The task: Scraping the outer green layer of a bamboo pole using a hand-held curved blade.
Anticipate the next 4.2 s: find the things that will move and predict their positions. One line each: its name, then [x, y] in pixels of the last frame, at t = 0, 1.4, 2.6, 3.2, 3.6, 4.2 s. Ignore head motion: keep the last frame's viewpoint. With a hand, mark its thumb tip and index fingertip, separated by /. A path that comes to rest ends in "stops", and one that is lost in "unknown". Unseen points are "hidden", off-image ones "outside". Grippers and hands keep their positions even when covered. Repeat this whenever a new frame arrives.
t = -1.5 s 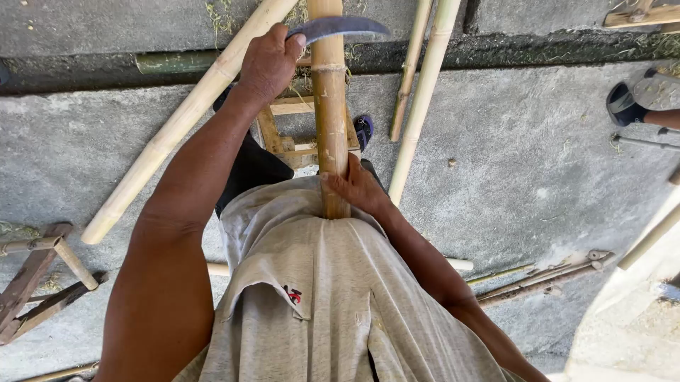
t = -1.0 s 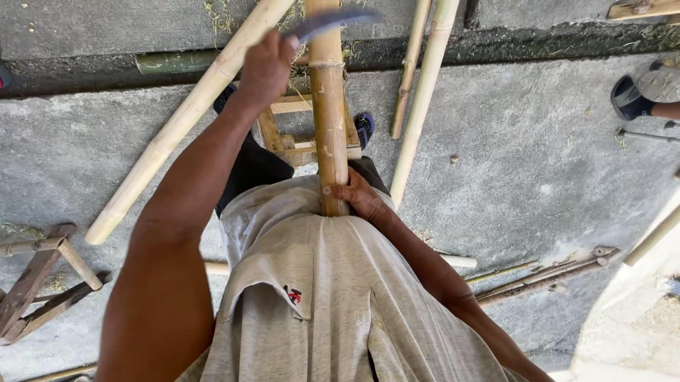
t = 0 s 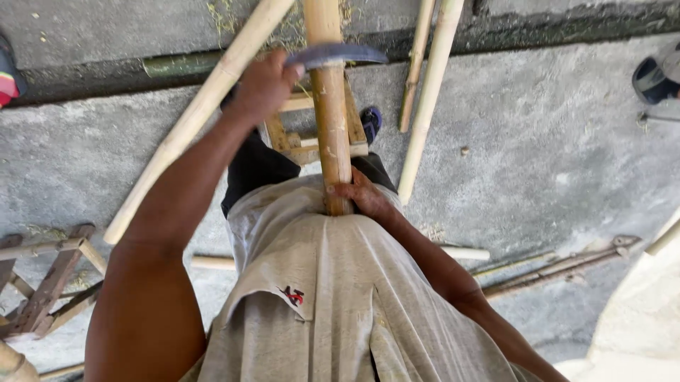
curved metal blade: [331, 53] [309, 8] [338, 35] [318, 7] [319, 4] [332, 38]
left hand: [299, 67]/[291, 75] [289, 17]/[288, 29] [305, 49]/[291, 56] [287, 23]/[276, 37] [285, 21]/[277, 33] [299, 44]/[291, 55]
right hand: [331, 189]/[332, 166] [317, 173]/[330, 156] [318, 180]/[330, 160] [315, 184]/[328, 166] [320, 184]/[329, 167] [331, 182]/[328, 164]

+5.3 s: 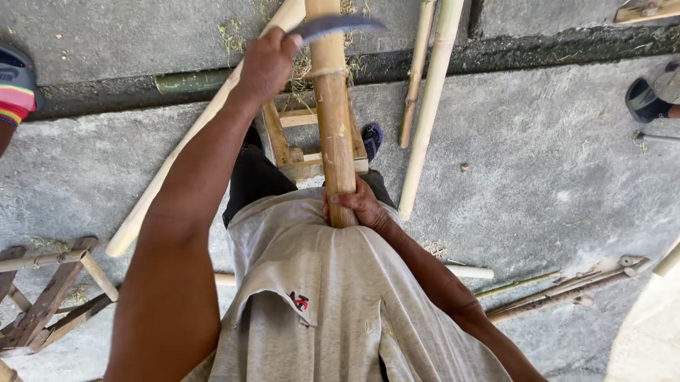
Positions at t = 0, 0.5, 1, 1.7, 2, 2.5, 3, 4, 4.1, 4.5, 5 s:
curved metal blade: [329, 24] [328, 15] [346, 60] [330, 41] [338, 53] [339, 56] [339, 60] [343, 77] [324, 34] [332, 42] [343, 62]
left hand: [296, 36]/[292, 53] [294, 30]/[286, 43] [311, 54]/[300, 63] [305, 59]/[295, 68] [302, 58]/[295, 68] [302, 61]/[297, 70] [304, 65]/[298, 77] [306, 72]/[300, 84] [295, 53]/[288, 66] [308, 70]/[304, 83] [311, 71]/[305, 80]
right hand: [335, 199]/[330, 177] [326, 191]/[338, 168] [322, 193]/[339, 167] [325, 194]/[340, 170] [326, 197]/[340, 172] [326, 200]/[341, 174] [328, 201]/[339, 176] stops

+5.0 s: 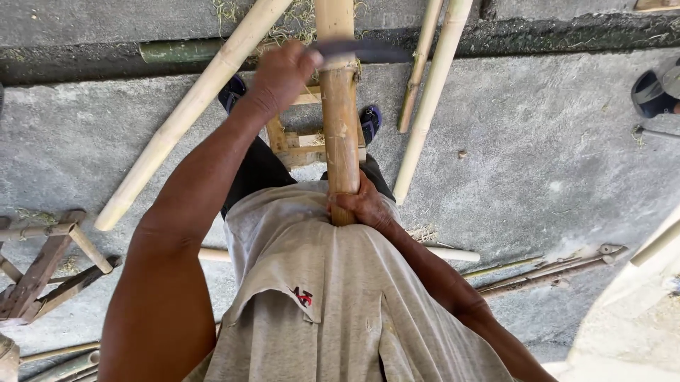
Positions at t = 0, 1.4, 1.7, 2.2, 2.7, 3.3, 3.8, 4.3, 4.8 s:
thick partly green bamboo pole: [339, 101] [334, 93] [335, 94] [337, 95] [337, 99] [336, 100] [332, 97] [335, 97] [328, 88]
curved metal blade: [353, 49] [350, 35] [352, 40] [347, 31] [347, 43] [343, 21] [343, 30] [341, 20] outside
left hand: [319, 57]/[312, 66] [309, 33]/[304, 42] [309, 40]/[303, 49] [309, 48]/[300, 54] [308, 49]/[300, 59] [311, 40]/[304, 52] [311, 51]/[302, 63] [311, 48]/[305, 56] outside
right hand: [334, 199]/[336, 176] [327, 185]/[347, 157] [326, 186]/[345, 157] [329, 190]/[343, 160] [331, 192]/[339, 170] [328, 193]/[337, 171] [325, 192]/[341, 166] [325, 192]/[334, 170] [328, 181]/[342, 150]

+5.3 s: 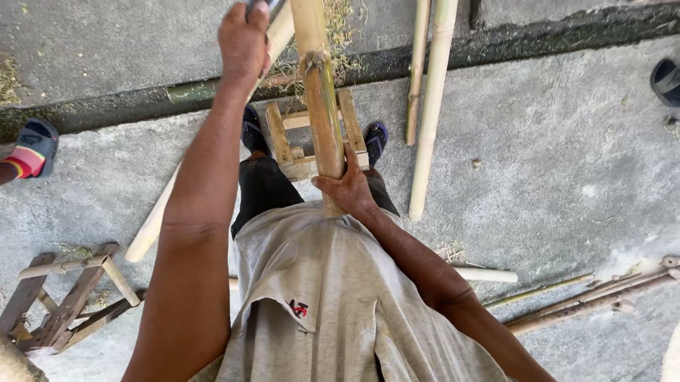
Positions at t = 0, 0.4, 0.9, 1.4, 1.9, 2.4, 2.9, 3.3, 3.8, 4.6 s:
thick partly green bamboo pole: [321, 95] [325, 94] [327, 101] [326, 103] [328, 106] [330, 105] [329, 108] [327, 113] stops
curved metal blade: [268, 4] [335, 45] [342, 51] [298, 14] [317, 27] [325, 38] [327, 15] [343, 67] [340, 67] [348, 58]
left hand: [263, 11]/[266, 17] [299, 52]/[293, 67] [299, 45]/[297, 60] [290, 54]/[288, 60] [298, 60]/[295, 72] [304, 72]/[306, 85] [299, 29]/[289, 39] [312, 64]/[310, 68] [311, 68]/[306, 79] [315, 69]/[314, 72]
right hand: [315, 181]/[350, 144] [333, 195]/[351, 154] [334, 202]/[345, 161] [330, 199]/[344, 161] [333, 201]/[344, 165] [332, 199]/[344, 163] [332, 202]/[350, 164] stops

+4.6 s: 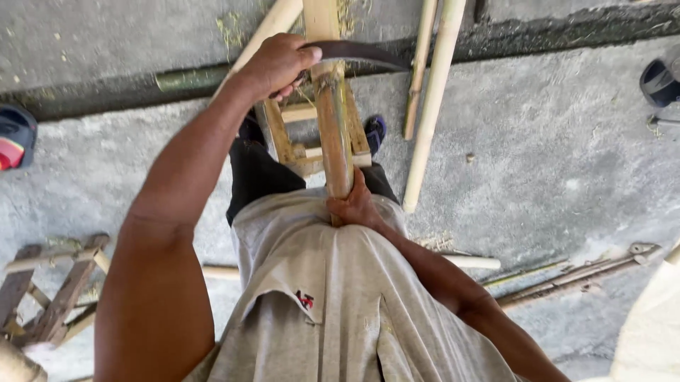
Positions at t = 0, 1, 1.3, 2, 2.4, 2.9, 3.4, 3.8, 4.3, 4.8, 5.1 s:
curved metal blade: [351, 50] [319, 19] [320, 13] [329, 31] [345, 59] [334, 50] [339, 56] [317, 40] [290, 14] [334, 41] [336, 32]
left hand: [316, 61]/[315, 64] [298, 47]/[293, 61] [292, 45]/[291, 59] [293, 43]/[287, 58] [311, 67]/[306, 80] [302, 75]/[300, 88] [306, 80]/[303, 90] [291, 69]/[292, 86] [284, 13]/[284, 10] [303, 45]/[293, 54] [308, 50]/[302, 57]
right hand: [330, 201]/[352, 163] [328, 205]/[353, 165] [329, 202]/[355, 164] [334, 206]/[343, 171] [333, 204]/[338, 171] [330, 203]/[336, 173] [332, 202]/[336, 173] [340, 202]/[331, 170] [331, 194]/[358, 148] stops

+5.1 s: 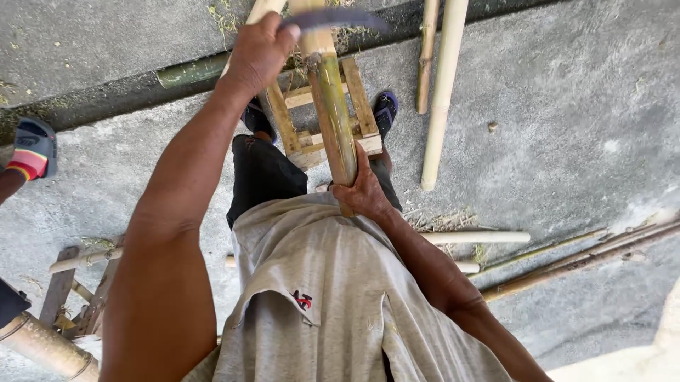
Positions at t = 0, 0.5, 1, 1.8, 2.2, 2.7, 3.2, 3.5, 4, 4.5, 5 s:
thick partly green bamboo pole: [329, 92] [330, 92] [328, 77] [326, 54] [325, 55] [329, 51] [329, 54] [328, 55] [327, 60] [325, 68] [322, 66]
curved metal blade: [331, 17] [329, 20] [324, 28] [315, 7] [339, 72] [334, 67] [348, 83] [337, 70] [321, 54] [327, 41] [306, 8]
left hand: [303, 39]/[298, 47] [296, 38]/[286, 46] [289, 33]/[284, 46] [279, 36]/[270, 21] [305, 94]/[303, 83] [294, 78]/[292, 78] [289, 67]/[293, 75] [273, 64]/[278, 72] [270, 54]/[272, 58] [271, 51]/[272, 61] [261, 44]/[262, 47]
right hand: [336, 188]/[359, 138] [340, 195]/[352, 146] [337, 184]/[361, 134] [345, 176]/[363, 125] [342, 183]/[363, 134] [346, 176]/[382, 124] [345, 178]/[379, 126] [345, 179]/[374, 128] [346, 184]/[365, 132] [338, 191]/[350, 146] [338, 189]/[346, 151]

